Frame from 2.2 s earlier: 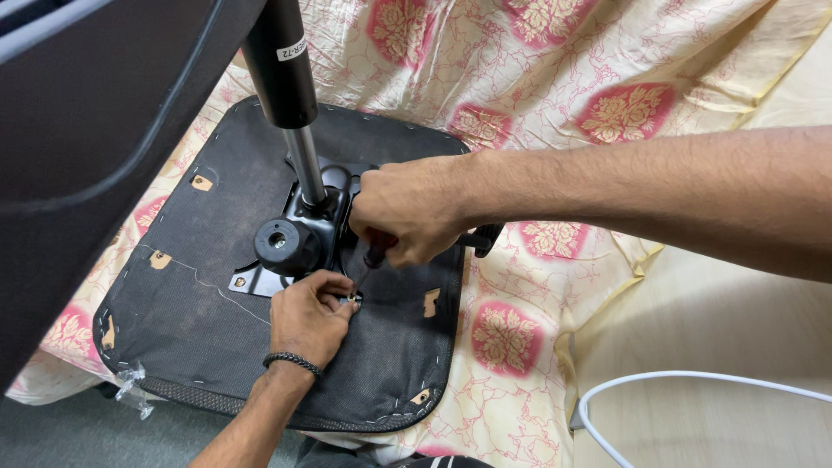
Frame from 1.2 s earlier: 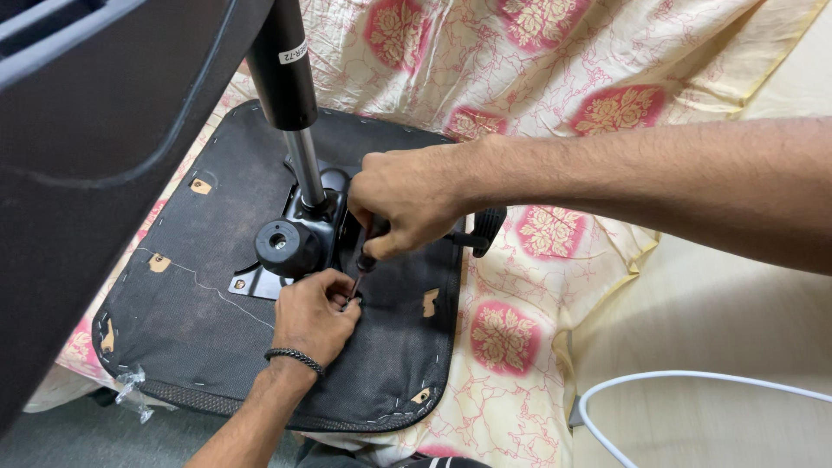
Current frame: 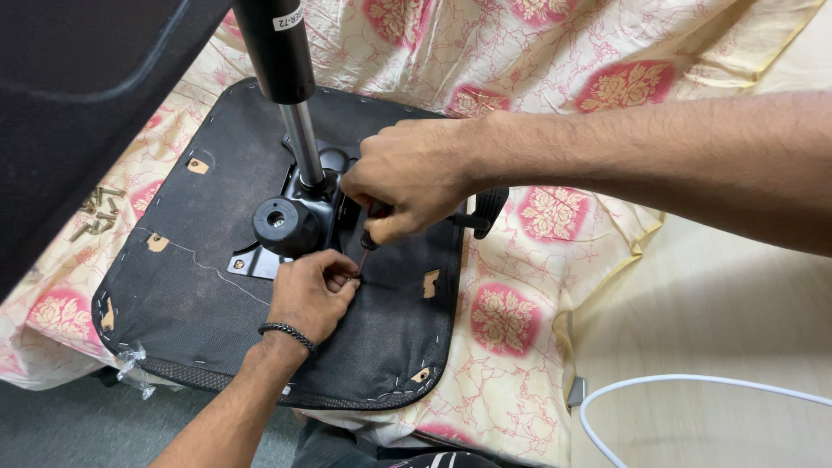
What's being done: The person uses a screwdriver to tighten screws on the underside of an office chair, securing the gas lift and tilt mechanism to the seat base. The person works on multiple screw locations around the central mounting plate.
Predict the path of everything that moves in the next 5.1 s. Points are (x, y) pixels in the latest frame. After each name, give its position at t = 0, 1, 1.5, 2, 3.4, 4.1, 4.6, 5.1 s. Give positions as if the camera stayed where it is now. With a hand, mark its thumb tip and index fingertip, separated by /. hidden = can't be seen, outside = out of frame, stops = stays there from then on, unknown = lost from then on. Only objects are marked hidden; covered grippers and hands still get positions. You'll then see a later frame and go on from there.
black and red screwdriver: (370, 235) (369, 238) (364, 234) (356, 237) (354, 234) (352, 233) (349, 218) (355, 238)
left hand: (356, 282)/(353, 270) (356, 283)/(354, 267) (353, 280)/(352, 263) (354, 278)/(349, 264) (360, 272)/(356, 263) (358, 272)/(359, 263) (361, 260)/(357, 258) (369, 262)/(356, 254)
right hand: (377, 232)/(383, 204) (376, 235)/(380, 204) (378, 238)/(376, 185) (358, 238)/(380, 203) (364, 234)/(360, 208) (366, 223)/(363, 202) (342, 238)/(355, 192) (344, 242)/(389, 202)

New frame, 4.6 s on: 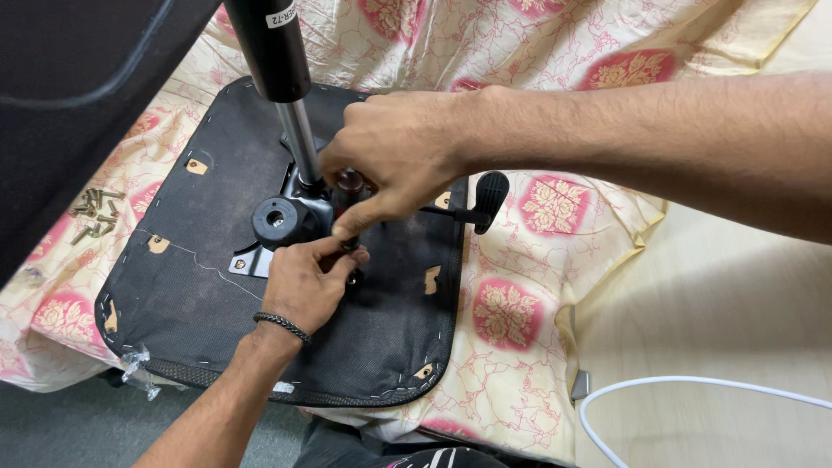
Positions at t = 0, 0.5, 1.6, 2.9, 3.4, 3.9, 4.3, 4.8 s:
black and red screwdriver: (347, 216) (353, 235) (348, 236) (364, 225) (360, 236) (359, 231) (360, 237) (360, 241)
right hand: (340, 235)/(353, 188) (342, 239)/(387, 198) (354, 243)/(350, 216) (359, 247)/(376, 194) (353, 241)/(398, 201) (370, 222)/(398, 188) (365, 229)/(428, 172) (345, 236)/(410, 197)

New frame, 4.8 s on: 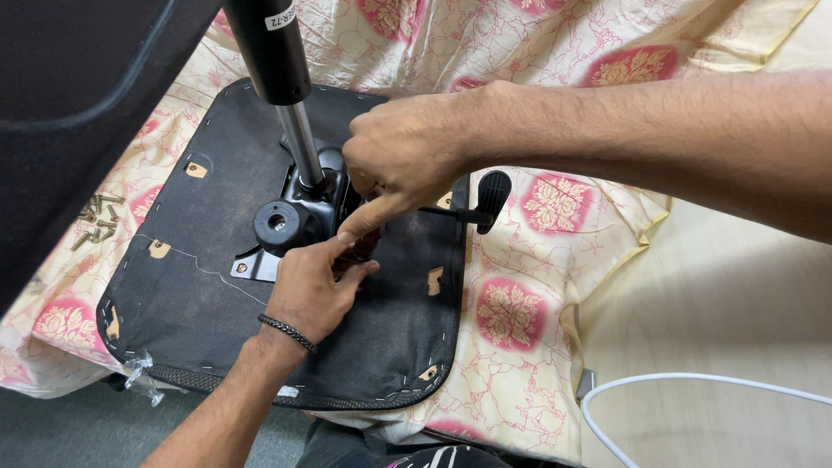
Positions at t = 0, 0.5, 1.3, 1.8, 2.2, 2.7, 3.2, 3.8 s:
left hand: (371, 266)/(361, 249) (382, 262)/(366, 239) (382, 251)/(369, 237) (378, 251)/(363, 245) (380, 246)/(361, 244) (379, 246)/(357, 227) (374, 250)/(361, 235) (383, 252)/(370, 229)
right hand: (347, 239)/(412, 198) (359, 234)/(390, 196) (349, 226)/(407, 191) (359, 226)/(380, 194) (364, 233)/(386, 185) (338, 231)/(394, 198) (362, 216)/(404, 183) (384, 220)/(390, 193)

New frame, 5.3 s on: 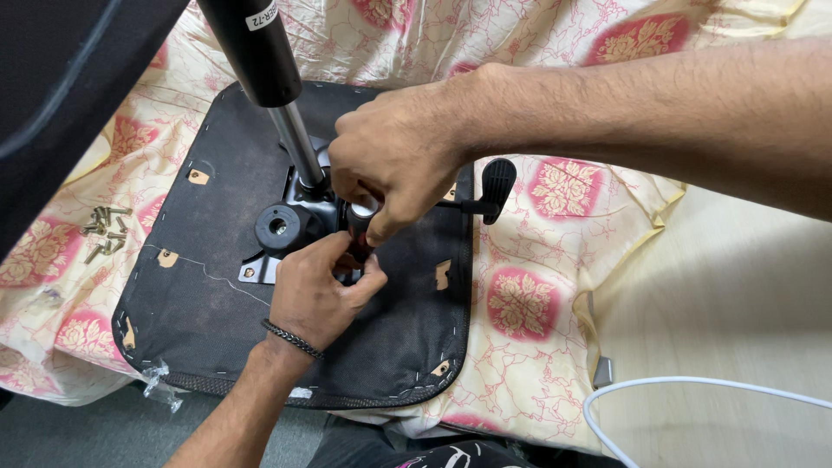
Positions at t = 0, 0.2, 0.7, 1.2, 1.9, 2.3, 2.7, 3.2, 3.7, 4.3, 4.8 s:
left hand: (376, 260)/(361, 257) (382, 256)/(363, 257) (380, 253)/(366, 249) (381, 250)/(368, 255) (385, 250)/(367, 236) (377, 250)/(361, 237) (373, 250)/(365, 228) (377, 256)/(364, 236) (368, 252)/(360, 228) stops
right hand: (378, 242)/(390, 201) (367, 249)/(402, 206) (355, 240)/(379, 197) (379, 240)/(358, 195) (370, 234)/(360, 201) (364, 246)/(346, 200) (351, 241)/(350, 205) (366, 245)/(355, 210) (370, 239)/(357, 198) (368, 257)/(363, 210) (367, 245)/(364, 201)

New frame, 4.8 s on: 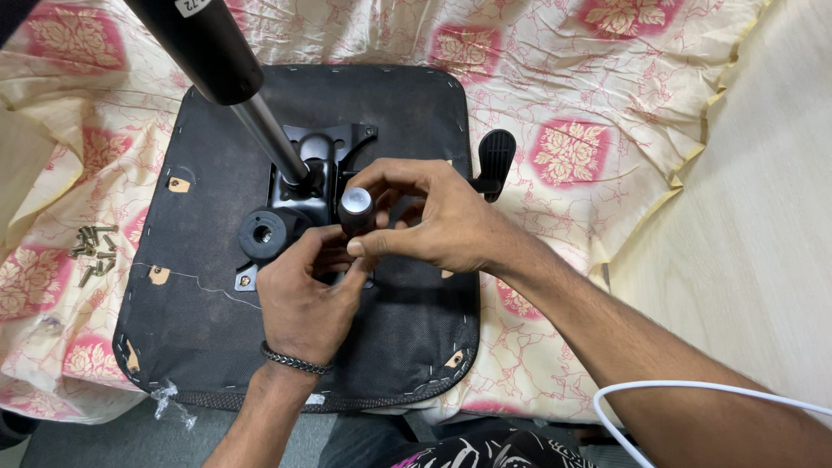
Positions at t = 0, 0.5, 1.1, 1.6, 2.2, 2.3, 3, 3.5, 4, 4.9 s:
black and red screwdriver: (358, 231) (349, 233) (356, 233) (360, 233) (359, 225) (356, 224) (392, 188) (426, 186) (425, 189) (463, 117)
small metal screw: (369, 280) (369, 280) (369, 280) (369, 280) hidden hidden hidden (362, 279) (368, 245) (379, 177)
left hand: (374, 250)/(351, 227) (373, 259)/(359, 245) (375, 256)/(357, 241) (367, 252)/(358, 237) (371, 252)/(359, 239) (372, 252)/(361, 249) (363, 271)/(351, 247) (365, 288)/(356, 275) (370, 271)/(355, 275) (383, 179)/(375, 175)
right hand: (357, 253)/(349, 203) (360, 251)/(338, 204) (355, 254)/(337, 214) (359, 252)/(332, 212) (361, 248)/(338, 198) (361, 242)/(335, 199) (403, 160)/(406, 126) (438, 147)/(446, 145) (436, 155)/(444, 151) (497, 80)/(503, 84)

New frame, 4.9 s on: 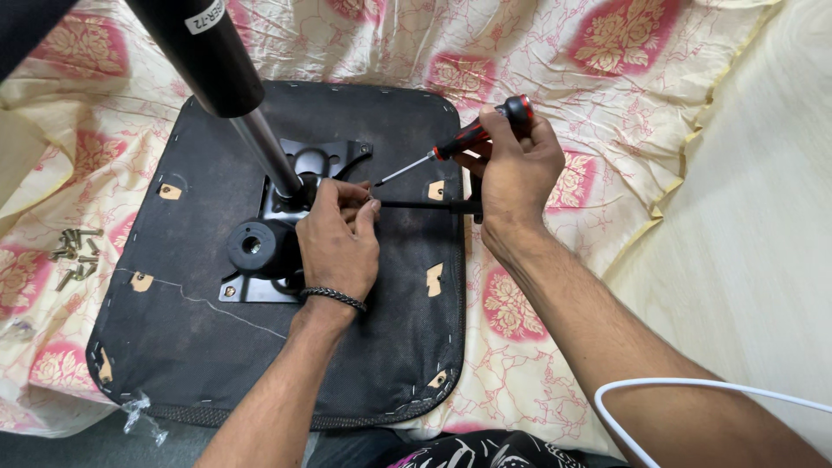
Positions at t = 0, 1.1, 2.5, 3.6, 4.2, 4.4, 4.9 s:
black and red screwdriver: (455, 144) (439, 115) (400, 91) (386, 95) (371, 93) (382, 92) (382, 79)
small metal screw: (369, 196) (366, 149) (367, 145) (369, 147) hidden hidden hidden
left hand: (374, 199)/(366, 194) (362, 144)/(359, 137) (360, 152)/(360, 145) (388, 143)/(372, 131) (369, 130)/(371, 130) (371, 126)/(374, 112) (368, 120)/(372, 110)
right hand: (489, 111)/(495, 116) (454, 90)/(462, 91) (403, 77)/(409, 59) (372, 83)/(382, 78) (361, 83)/(362, 59) (365, 76)/(378, 55) (375, 74)/(374, 53)

